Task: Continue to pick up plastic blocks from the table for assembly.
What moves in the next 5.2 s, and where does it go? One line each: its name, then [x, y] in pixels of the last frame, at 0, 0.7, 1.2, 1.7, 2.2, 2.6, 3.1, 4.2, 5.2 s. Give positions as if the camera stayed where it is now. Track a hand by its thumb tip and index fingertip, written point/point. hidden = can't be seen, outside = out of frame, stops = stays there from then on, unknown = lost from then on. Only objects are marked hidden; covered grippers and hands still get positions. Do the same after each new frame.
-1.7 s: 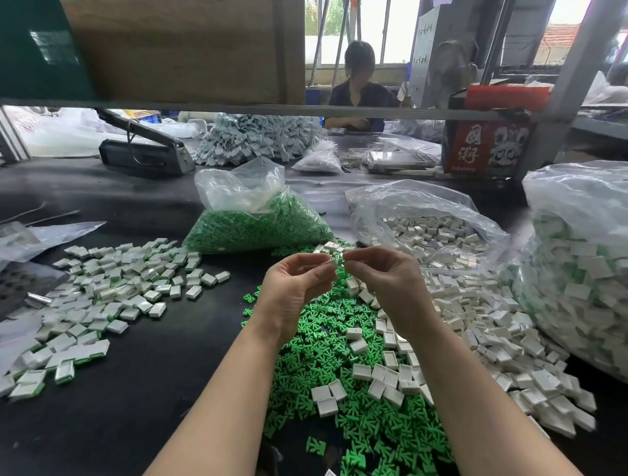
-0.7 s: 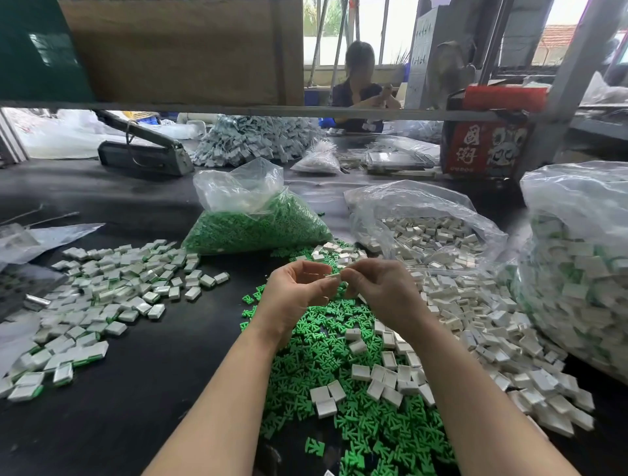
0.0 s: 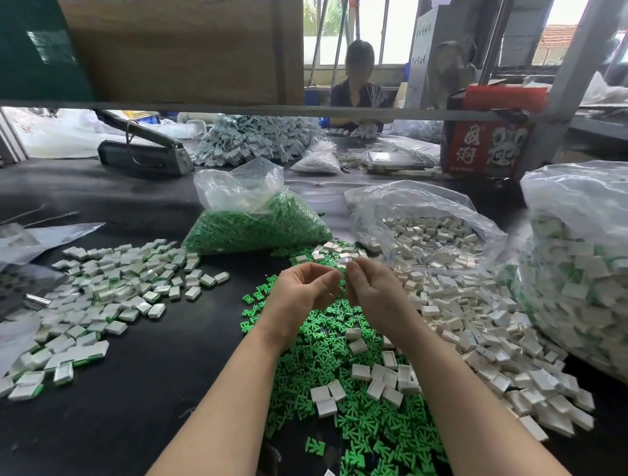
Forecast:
left hand: [342, 273]/[340, 280] [339, 282]/[348, 299] [344, 285]/[355, 302] [344, 283]/[355, 301] [339, 282]/[349, 298] [343, 283]/[356, 299] [345, 281]/[360, 294] [345, 280]/[352, 299] [341, 283]/[355, 298]
right hand: [346, 263]/[349, 288] [345, 269]/[349, 303] [348, 272]/[348, 308] [349, 270]/[348, 304] [345, 278]/[350, 302] [349, 278]/[348, 305] [350, 281]/[350, 308] [356, 268]/[353, 294] [352, 271]/[349, 297]

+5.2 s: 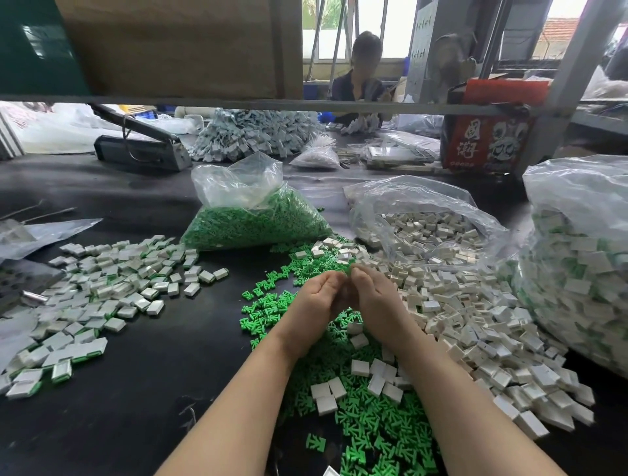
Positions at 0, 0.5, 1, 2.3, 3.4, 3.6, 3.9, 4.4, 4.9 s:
left hand: [341, 279]/[355, 294] [345, 277]/[354, 293] [345, 276]/[348, 293] [354, 262]/[356, 254] [354, 265]/[356, 270] [356, 266]/[357, 272] [357, 265]/[361, 271] [347, 263]/[347, 268] [348, 260]/[351, 260]
right hand: [352, 267]/[350, 293] [351, 256]/[354, 288] [352, 260]/[356, 289] [362, 247]/[343, 286] [350, 250]/[328, 274] [351, 252]/[326, 282] [346, 255]/[327, 276] [355, 249]/[342, 289] [358, 250]/[351, 283]

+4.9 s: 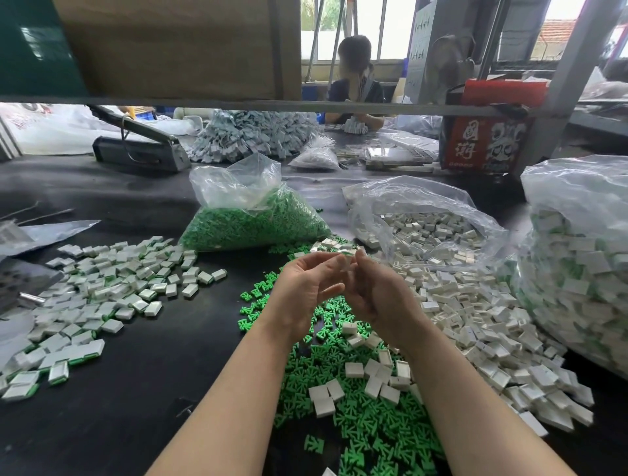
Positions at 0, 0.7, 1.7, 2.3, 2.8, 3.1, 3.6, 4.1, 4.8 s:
white plastic block shell: [348, 258] hidden [168, 290] stops
white plastic block shell: hidden [365, 293] [320, 270] [322, 263] [308, 255] [298, 257] [303, 259] [321, 257] [323, 266]
green plastic insert: hidden hidden hidden hidden hidden hidden [316, 308] [332, 255] [331, 261]
left hand: [347, 261]/[349, 261] [195, 292]/[185, 271] [322, 275]/[322, 267] [328, 273]/[331, 258] [308, 255]/[311, 256] [301, 257]/[299, 254] [308, 260]/[301, 255] [320, 262]/[321, 255] [329, 271]/[326, 265]
right hand: [357, 251]/[349, 284] [365, 278]/[370, 286] [320, 306]/[325, 286] [315, 318]/[319, 317] [317, 321]/[319, 320] [317, 314]/[313, 310] [320, 306]/[314, 304] [339, 260]/[337, 254] [337, 267]/[339, 260]

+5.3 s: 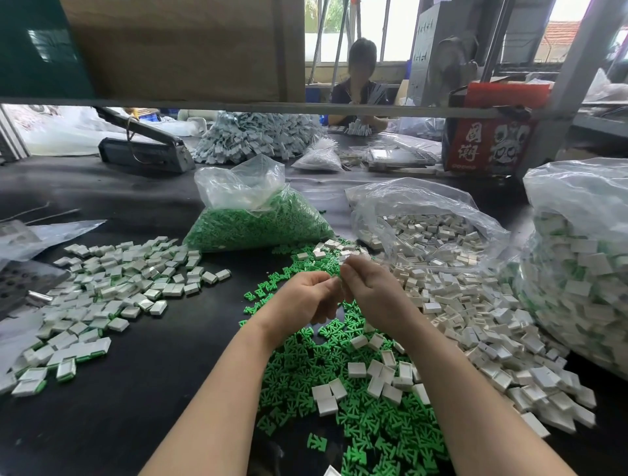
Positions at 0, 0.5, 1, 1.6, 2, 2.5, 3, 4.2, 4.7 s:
white plastic block shell: [338, 278] hidden hidden [345, 266] [347, 259] hidden hidden [226, 273] [210, 287]
green plastic insert: [341, 274] hidden hidden hidden [349, 261] hidden hidden [236, 271] hidden
left hand: [338, 279]/[338, 300] [340, 279]/[340, 300] [342, 285]/[354, 296] [345, 271]/[352, 286] [346, 265]/[358, 263] [340, 267]/[355, 269] [342, 267]/[354, 275] [245, 273]/[240, 266] [198, 274]/[179, 264]
right hand: [340, 266]/[346, 286] [343, 269]/[345, 296] [343, 277]/[343, 305] [363, 250]/[348, 289] [352, 249]/[326, 288] [342, 253]/[324, 287] [341, 260]/[329, 288] [339, 290]/[341, 295] [386, 293]/[375, 265]

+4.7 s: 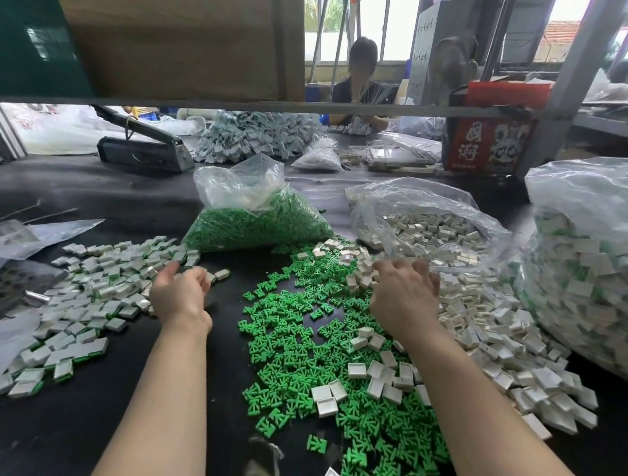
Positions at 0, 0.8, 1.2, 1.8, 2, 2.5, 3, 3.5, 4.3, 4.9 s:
white plastic block shell: [209, 286] [179, 311] stops
white plastic block shell: hidden [369, 270] [336, 273] [320, 259] [316, 260] [322, 261] [331, 267] [336, 262] [335, 265] [341, 268]
green plastic insert: hidden hidden hidden hidden [335, 294] [345, 255] [353, 253] [343, 255] [338, 257] [343, 265]
left hand: [198, 274]/[178, 263] [328, 276]/[333, 275] [339, 273]/[331, 271] [318, 263]/[325, 249] [316, 262]/[320, 254] [326, 266]/[325, 257] [337, 270]/[334, 266] [344, 266]/[342, 264] [335, 266]/[334, 264] [338, 270]/[339, 266]
right hand: [387, 293]/[375, 264] [364, 271]/[360, 264] [332, 276]/[330, 268] [330, 305]/[330, 304] [335, 292]/[335, 289] [356, 265]/[345, 255] [354, 254]/[353, 250] [347, 256]/[347, 256] [343, 260]/[339, 250] [347, 264]/[349, 281]

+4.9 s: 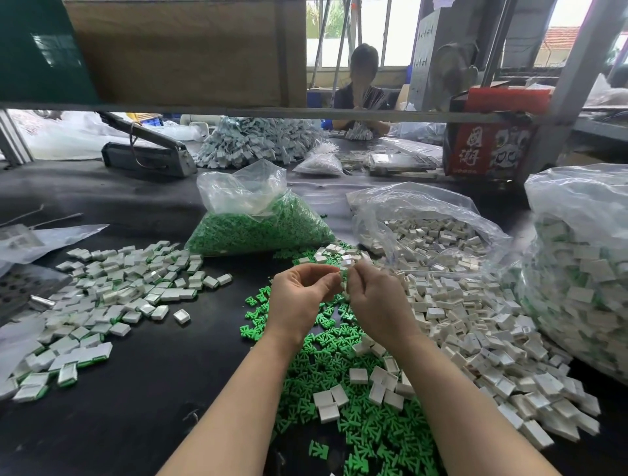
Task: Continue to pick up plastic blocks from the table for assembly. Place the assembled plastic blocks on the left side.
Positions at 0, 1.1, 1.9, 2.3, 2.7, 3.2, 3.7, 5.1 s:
white plastic block shell: [342, 274] hidden hidden [348, 257] [344, 259] hidden hidden [322, 256]
green plastic insert: [344, 271] hidden hidden hidden hidden hidden hidden [323, 253]
left hand: [339, 275]/[340, 272] [342, 280]/[352, 302] [343, 269]/[357, 283] [346, 271]/[357, 264] [343, 269]/[346, 268] [344, 271]/[346, 272] [341, 268]/[357, 268] [322, 262]/[330, 257]
right hand: [348, 269]/[351, 286] [349, 270]/[353, 304] [354, 256]/[351, 301] [352, 250]/[329, 295] [346, 254]/[321, 278] [341, 260]/[313, 279] [337, 267]/[316, 279] [349, 257]/[339, 285]

